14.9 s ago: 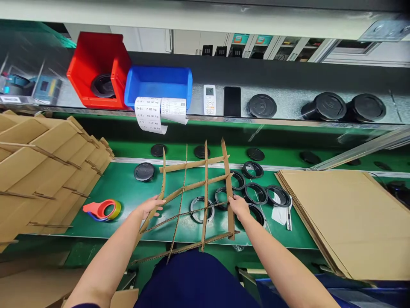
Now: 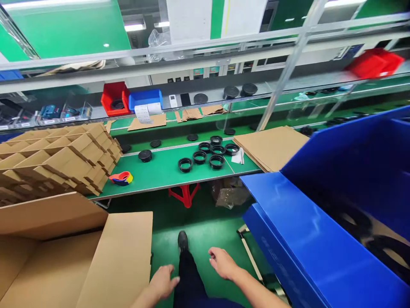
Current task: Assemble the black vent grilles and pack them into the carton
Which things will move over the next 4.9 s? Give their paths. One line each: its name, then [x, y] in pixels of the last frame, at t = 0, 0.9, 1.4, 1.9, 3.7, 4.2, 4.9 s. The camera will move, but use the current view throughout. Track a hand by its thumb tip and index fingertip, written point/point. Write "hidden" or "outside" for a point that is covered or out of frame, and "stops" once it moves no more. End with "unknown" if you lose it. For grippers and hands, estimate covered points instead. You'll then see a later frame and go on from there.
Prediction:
black plastic ring: [185, 164] [182, 153] [174, 150] [170, 146] hidden hidden hidden
round black vent grille: [126, 148] [126, 148] hidden hidden [172, 149] [172, 149] [173, 154]
round black vent grille: [155, 143] [155, 143] hidden hidden hidden [182, 150] [189, 153]
left hand: [177, 279]/[176, 272] [136, 144]/[136, 147] unknown
right hand: [214, 261]/[209, 257] [188, 164]/[190, 166] [183, 160]/[184, 164] [179, 157]/[180, 160] [196, 153]/[197, 151] [199, 157]/[200, 158] [192, 148]/[195, 145]

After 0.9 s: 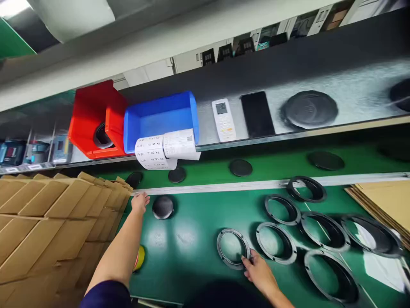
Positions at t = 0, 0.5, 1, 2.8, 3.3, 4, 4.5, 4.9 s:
black plastic ring: [233, 248] [211, 225] [203, 216] hidden hidden hidden hidden hidden
black plastic ring: [276, 242] [276, 242] [276, 242] [270, 238] [252, 241] hidden hidden hidden
round black vent grille: [134, 180] hidden hidden [207, 220] [207, 220] [208, 224] stops
round black vent grille: [177, 175] hidden hidden hidden [230, 229] [249, 242] [234, 232] [235, 234]
round black vent grille: [240, 168] [240, 168] [240, 168] [240, 168] [240, 168] [240, 168] [240, 168] [225, 169]
right hand: [242, 254]/[244, 251] [229, 240]/[230, 240] [220, 228]/[222, 231] [261, 236]/[262, 224] [267, 240]/[265, 233] [259, 236]/[263, 221] [223, 214]/[225, 205] [227, 169]/[227, 172]

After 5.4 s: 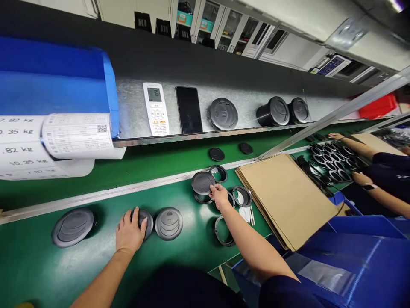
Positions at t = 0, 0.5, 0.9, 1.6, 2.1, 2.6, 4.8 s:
round black vent grille: [142, 223] [140, 225] [141, 225] [142, 225] [142, 224] [142, 225] [121, 253]
round black vent grille: [202, 182] [203, 191] [203, 192] [179, 199] [179, 199] [179, 199] hidden
round black vent grille: [216, 154] [216, 154] [216, 154] [216, 154] [219, 157] [222, 161] hidden
left hand: [143, 218]/[137, 208] [143, 218]/[136, 208] [144, 218]/[137, 208] [144, 219]/[136, 209] [145, 221]/[135, 211] [144, 221]/[135, 211] outside
right hand: [209, 184]/[210, 185] [210, 195]/[214, 190] [196, 184]/[207, 175] [206, 162]/[209, 159] unknown

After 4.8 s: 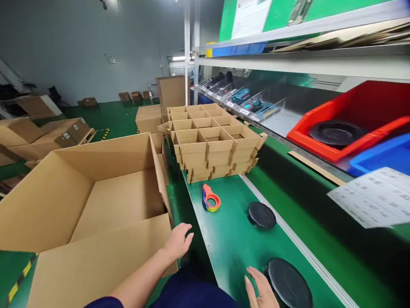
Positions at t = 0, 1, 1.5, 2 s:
cardboard divider grid: [208, 128] [202, 125] [210, 131] [209, 143]
right hand: [247, 279]/[245, 270] [253, 134]/[258, 131] unknown

